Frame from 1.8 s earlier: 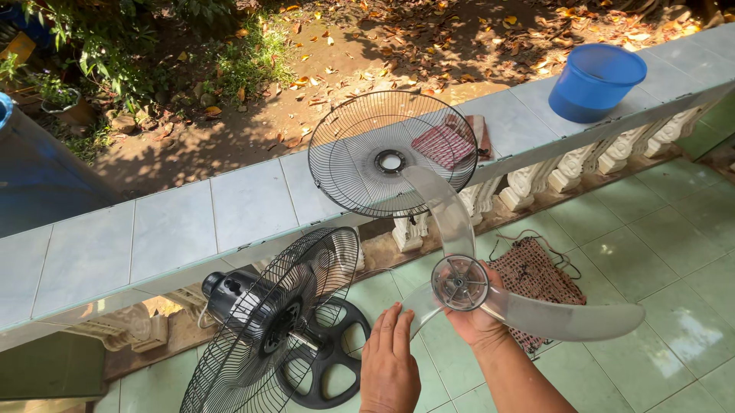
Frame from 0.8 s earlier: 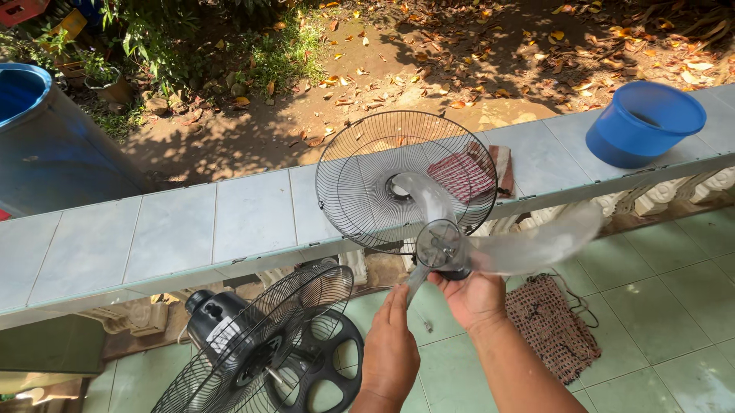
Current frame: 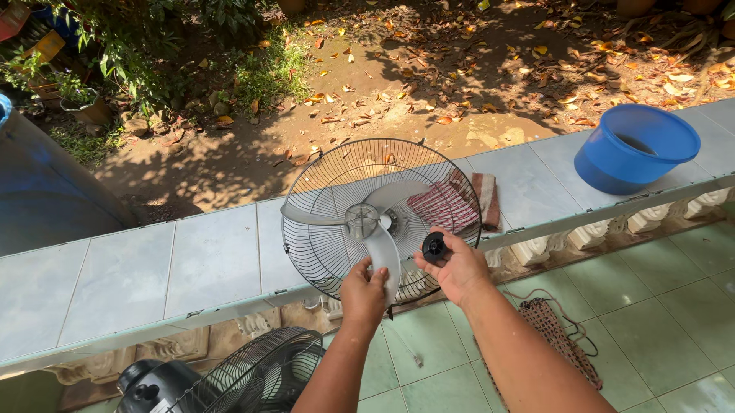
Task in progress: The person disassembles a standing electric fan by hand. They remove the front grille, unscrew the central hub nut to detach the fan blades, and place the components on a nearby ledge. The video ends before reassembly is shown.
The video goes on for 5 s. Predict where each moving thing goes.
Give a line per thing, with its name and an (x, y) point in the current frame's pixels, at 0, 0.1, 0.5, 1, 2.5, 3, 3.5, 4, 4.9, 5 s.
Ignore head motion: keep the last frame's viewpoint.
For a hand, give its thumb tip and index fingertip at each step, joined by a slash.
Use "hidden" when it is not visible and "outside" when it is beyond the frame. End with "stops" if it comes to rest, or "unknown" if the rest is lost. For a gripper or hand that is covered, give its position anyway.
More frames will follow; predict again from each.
translucent three-blade fan propeller: (363, 221) (363, 220) (359, 215) (345, 207) stops
black blade cap nut: (434, 247) (431, 246) (413, 244) (387, 244) stops
left hand: (384, 271)/(374, 258) (383, 269)/(371, 255) (371, 268)/(358, 245) (382, 266)/(377, 250) (365, 354)/(360, 313) outside outside outside outside outside
right hand: (448, 237)/(433, 233) (443, 236)/(431, 238) (427, 244)/(421, 240) (421, 244)/(424, 235) (377, 311)/(376, 290) (296, 401)/(292, 386) outside (248, 411)/outside outside/(262, 397) outside/(256, 400)

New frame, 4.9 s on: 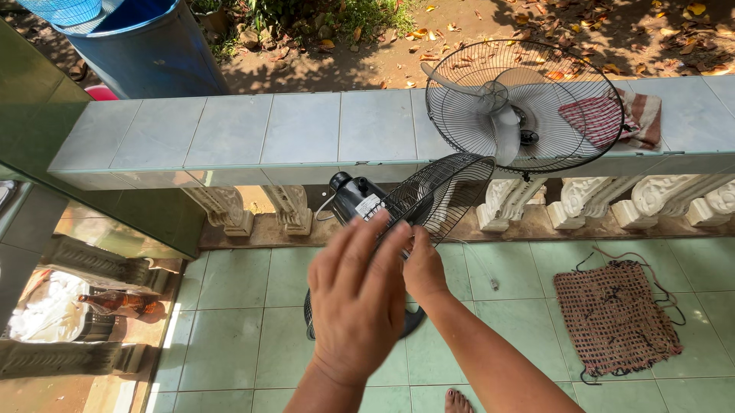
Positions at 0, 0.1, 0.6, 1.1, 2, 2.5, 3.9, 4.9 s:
black standing fan with rear grille: (393, 213) (393, 213) (386, 227) (390, 226) (391, 227) (389, 227) stops
left hand: (396, 267)/(392, 230) (393, 238)/(355, 186) (391, 267)/(381, 196) (383, 265)/(382, 194) (384, 261)/(381, 193) (364, 263)/(375, 191) stops
right hand: (387, 250)/(413, 231) (386, 252)/(411, 230) (385, 253)/(404, 232) (387, 251)/(397, 237) (386, 255)/(406, 238) (398, 234)/(399, 241) (405, 232)/(394, 243) (420, 230)/(400, 252)

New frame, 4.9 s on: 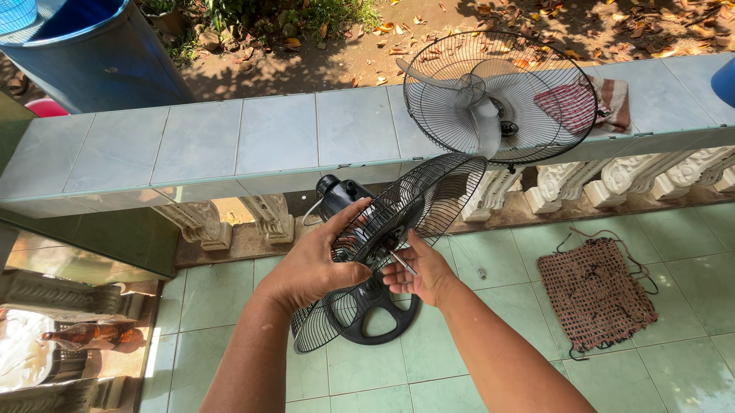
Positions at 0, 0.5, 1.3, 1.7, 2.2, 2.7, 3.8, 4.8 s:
right hand: (411, 232)/(392, 256) (395, 240)/(384, 256) (405, 237)/(384, 254) (387, 248)/(393, 246) (384, 259)/(402, 240) (394, 243)/(388, 251) (403, 234)/(392, 249) (388, 247)/(398, 237)

